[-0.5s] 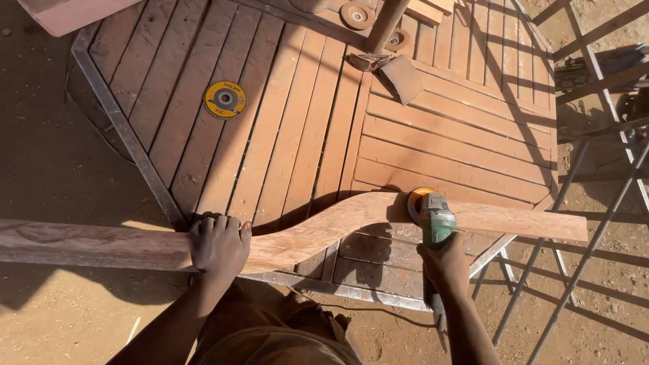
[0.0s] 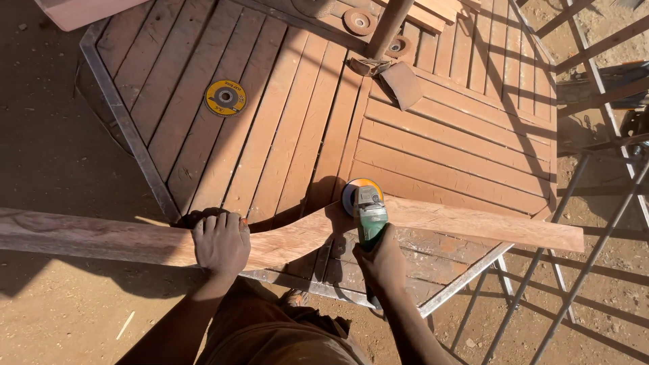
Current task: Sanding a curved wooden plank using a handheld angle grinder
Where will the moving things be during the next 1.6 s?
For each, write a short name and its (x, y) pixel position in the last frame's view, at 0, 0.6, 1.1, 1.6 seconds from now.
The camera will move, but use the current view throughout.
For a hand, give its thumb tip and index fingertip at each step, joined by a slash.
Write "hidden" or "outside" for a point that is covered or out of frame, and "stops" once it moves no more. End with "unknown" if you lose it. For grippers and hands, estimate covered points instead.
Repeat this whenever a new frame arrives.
green angle grinder: (372, 223) (455, 239) (335, 251) (478, 257)
right hand: (356, 249)/(382, 233) (435, 252)/(461, 254) (332, 290)/(359, 254) (456, 266)/(485, 271)

